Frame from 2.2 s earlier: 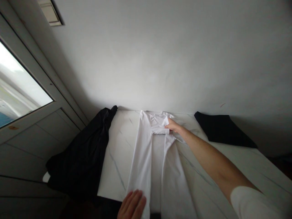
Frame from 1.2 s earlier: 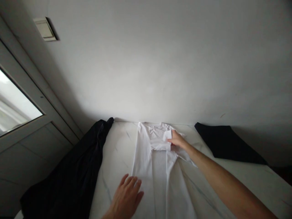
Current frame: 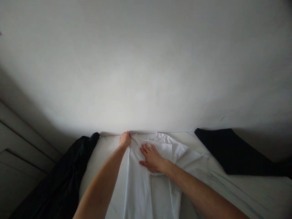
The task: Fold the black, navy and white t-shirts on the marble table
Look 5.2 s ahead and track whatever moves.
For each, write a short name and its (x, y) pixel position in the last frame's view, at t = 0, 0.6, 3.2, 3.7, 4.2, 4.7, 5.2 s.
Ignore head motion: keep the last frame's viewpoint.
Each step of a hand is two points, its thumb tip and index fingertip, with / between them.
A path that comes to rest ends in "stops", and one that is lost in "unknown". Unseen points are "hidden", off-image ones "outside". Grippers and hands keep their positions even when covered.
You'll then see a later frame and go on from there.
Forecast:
white t-shirt: (153, 179) (152, 180) (158, 216) (164, 212) (168, 207) (164, 196) (161, 192)
left hand: (130, 136)/(130, 136) (137, 150)/(136, 142) unknown
right hand: (139, 162)/(139, 149) (139, 156)/(138, 146) outside outside (182, 165)/(180, 161) (164, 143)/(164, 141) (162, 156)/(157, 152)

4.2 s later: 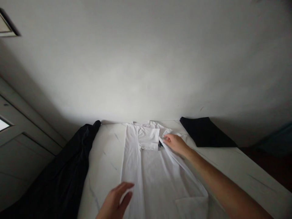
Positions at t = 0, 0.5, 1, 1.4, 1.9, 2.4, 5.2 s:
white t-shirt: (153, 167) (151, 164) (149, 161) (151, 162) (156, 163) (158, 166) (143, 180)
left hand: (134, 179)/(136, 172) (147, 152)/(147, 145) (143, 136)/(145, 135) (148, 136)/(149, 131) (154, 139)/(153, 133) (160, 142)/(158, 133) (147, 169)/(145, 171)
right hand: (164, 140)/(164, 138) (154, 127)/(154, 126) (151, 136)/(148, 134) (153, 143)/(149, 139) (189, 162)/(188, 160) (184, 145)/(185, 144) unknown

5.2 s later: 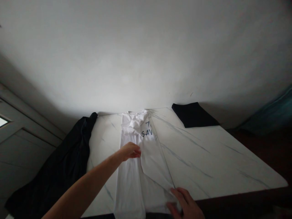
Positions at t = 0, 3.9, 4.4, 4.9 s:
white t-shirt: (139, 159) (139, 153) (139, 145) (139, 139)
left hand: (141, 148)/(139, 150) (123, 131)/(128, 129) (122, 119)/(122, 121) (124, 117)/(124, 118)

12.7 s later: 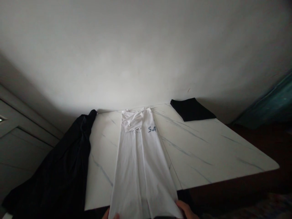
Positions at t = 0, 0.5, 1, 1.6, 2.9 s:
white t-shirt: hidden (141, 156) (141, 156) hidden (138, 145)

